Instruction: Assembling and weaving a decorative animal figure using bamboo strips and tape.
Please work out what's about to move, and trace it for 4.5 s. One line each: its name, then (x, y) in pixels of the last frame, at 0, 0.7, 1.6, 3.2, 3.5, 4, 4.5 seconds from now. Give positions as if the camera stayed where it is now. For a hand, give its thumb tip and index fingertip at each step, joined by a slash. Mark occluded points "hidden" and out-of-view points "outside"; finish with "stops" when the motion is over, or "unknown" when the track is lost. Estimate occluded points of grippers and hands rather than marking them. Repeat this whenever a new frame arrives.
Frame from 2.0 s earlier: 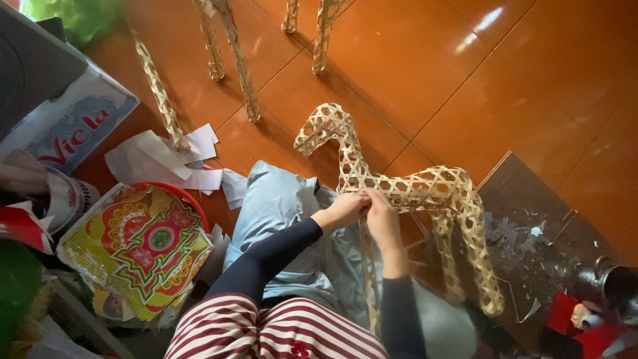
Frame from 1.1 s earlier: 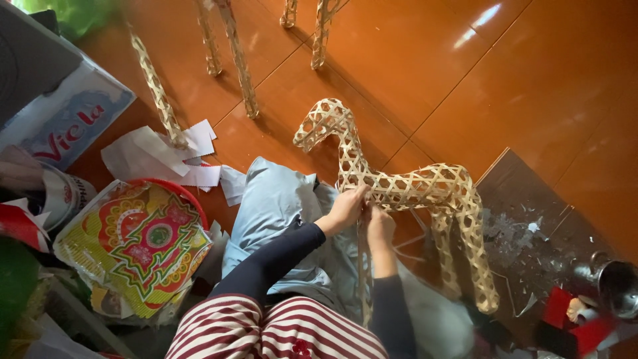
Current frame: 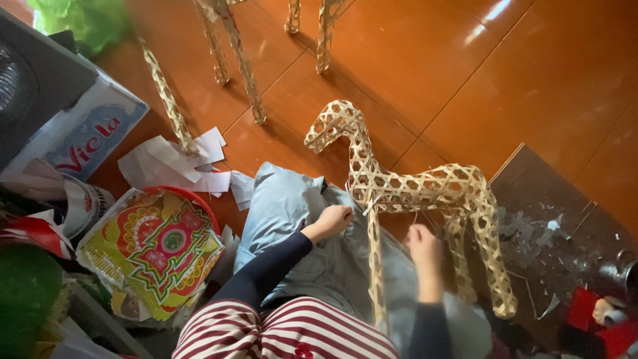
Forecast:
gold-handled scissors: hidden (441, 250) hidden (497, 271) (491, 262) (440, 237) (472, 239)
long white binding strip: (421, 217) (421, 217) (421, 217) (440, 251) (444, 248) (459, 235) (477, 261)
left hand: (351, 215)/(347, 216) (343, 235)/(341, 235) (391, 311)/(439, 279) unknown
right hand: (410, 230)/(408, 229) (438, 269)/(455, 257) (435, 264)/(446, 248) (474, 273)/(504, 264) (475, 271)/(498, 264) (437, 261)/(455, 247) (457, 266)/(476, 252)

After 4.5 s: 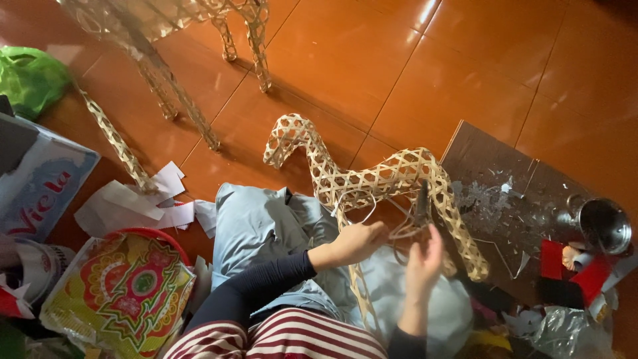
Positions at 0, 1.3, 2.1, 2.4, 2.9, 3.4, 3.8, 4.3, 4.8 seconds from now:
gold-handled scissors: (422, 214) (521, 312) (385, 262) (367, 261) (365, 233) (359, 232) (355, 239) (380, 258) hidden
long white binding strip: (399, 227) (419, 247) (420, 254) (420, 249) (392, 207) (392, 207) (392, 207) (392, 207) (400, 236)
left hand: (387, 239)/(385, 234) (392, 232)/(388, 233) (342, 213)/(340, 207) (349, 201)/(343, 200) (357, 180)/(355, 184) (356, 180)/(357, 189) (361, 204)/(361, 206) (358, 199)/(361, 202) (361, 241)/(359, 240)
right hand: (415, 243)/(428, 226) (525, 294)/(547, 291) (392, 250)/(387, 240) (361, 258)/(364, 248) (350, 234)/(363, 220) (342, 235)/(354, 224) (342, 233)/(350, 217) (372, 253)/(374, 259) (354, 230)/(353, 224)

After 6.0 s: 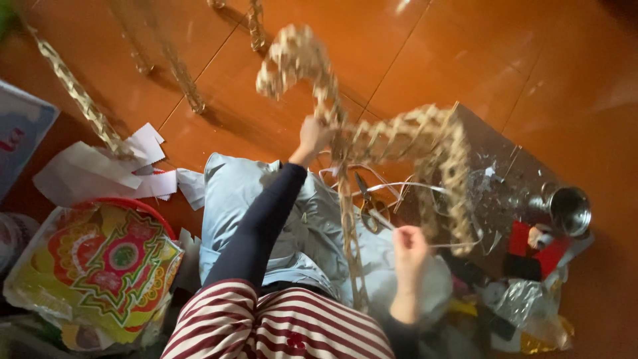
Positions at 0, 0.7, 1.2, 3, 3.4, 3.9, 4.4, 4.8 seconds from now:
woven bamboo horse figure: (379, 140) (506, 124) (493, 144) (497, 188) (499, 143) (489, 145) (481, 142) (477, 138)
long white binding strip: (409, 194) (377, 188) stops
left hand: (339, 125)/(329, 126) (428, 109)/(426, 97) (423, 109)/(427, 99) (437, 111)/(438, 113) (433, 101)/(436, 95) (434, 109)/(439, 96) (424, 110)/(433, 103) (426, 114)/(421, 105)
right hand: (396, 231)/(398, 230) (432, 151)/(425, 149) (447, 136)/(445, 139) (462, 122)/(444, 131) (476, 129)/(469, 133) (437, 122)/(435, 123) (430, 118)/(418, 115) (426, 125)/(419, 117)

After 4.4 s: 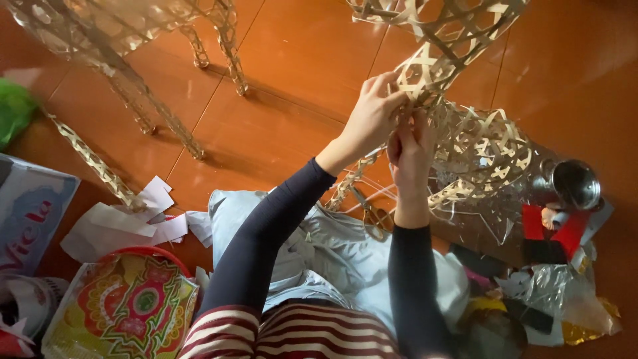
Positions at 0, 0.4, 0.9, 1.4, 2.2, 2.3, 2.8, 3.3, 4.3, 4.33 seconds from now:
woven bamboo horse figure: (457, 125) (454, 121) (435, 114) (439, 112) (436, 109) (434, 109) (431, 103) (439, 109) (430, 102) (430, 100)
left hand: (400, 108)/(407, 100) (402, 111)/(396, 105) (401, 135)/(405, 124) (418, 137)/(417, 126) (417, 134)/(421, 128) (415, 139)/(420, 131) (419, 146)/(428, 133) (408, 144)/(412, 131) (411, 145)/(419, 139) (410, 145)/(419, 139)
right hand: (406, 114)/(395, 113) (405, 121)/(397, 115) (411, 119)/(409, 120) (416, 142)/(415, 133) (414, 141)/(417, 140) (403, 147)/(410, 145) (419, 134)/(425, 127) (424, 139)/(430, 147) (414, 137)/(423, 138) (411, 138)/(424, 138)

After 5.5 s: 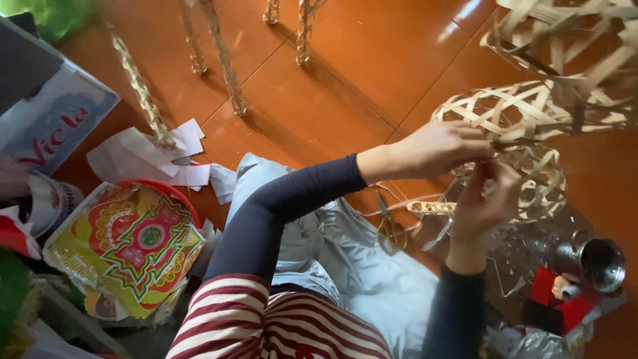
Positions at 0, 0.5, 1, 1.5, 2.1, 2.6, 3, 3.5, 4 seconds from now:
woven bamboo horse figure: (513, 138) (530, 127) (538, 126) (519, 131) (502, 114) (508, 117) (512, 109) (511, 120) (518, 130)
gold-handled scissors: (388, 223) (388, 223) (388, 223) (388, 223) (386, 210) (391, 214) (385, 225) (446, 209) (452, 172)
left hand: (479, 163)/(494, 152) (471, 137)/(488, 118) (466, 145)/(470, 135) (462, 135)/(466, 129) (448, 129)/(451, 116) (443, 128)/(449, 115) (441, 128)/(446, 117) (443, 135)/(445, 126) (442, 135)/(444, 127)
right hand: (478, 166)/(488, 161) (475, 138)/(479, 136) (490, 139)/(483, 139) (431, 149)/(443, 139) (377, 223)/(379, 223) (391, 227)/(403, 218) (379, 225)/(377, 225) (444, 243)/(420, 225) (457, 197)/(439, 171)

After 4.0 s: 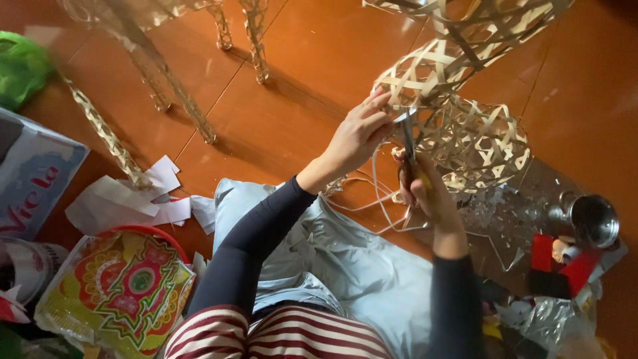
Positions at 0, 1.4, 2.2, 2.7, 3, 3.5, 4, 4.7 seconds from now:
woven bamboo horse figure: (459, 108) (433, 115) (404, 93) (409, 81) (391, 80) (417, 99) (445, 96) (445, 96)
gold-handled scissors: (410, 160) hidden (384, 224) stops
woven bamboo leg tube: (104, 133) (104, 133) (135, 146) (149, 165) (187, 243) (287, 187) (305, 172) (281, 146)
left hand: (392, 127)/(393, 119) (374, 171)/(380, 161) (163, 164)/(156, 157) (182, 216)/(177, 210) (216, 344)/(223, 331) (241, 299)/(249, 294) (276, 284)/(280, 280) (265, 101)/(265, 81)
right hand: (416, 183)/(398, 161) (391, 138)/(391, 138) (437, 145)/(440, 154) (425, 137)/(428, 140) (407, 135)/(411, 131) (407, 144)/(435, 131) (313, 184)/(302, 169) (310, 204)/(317, 174)

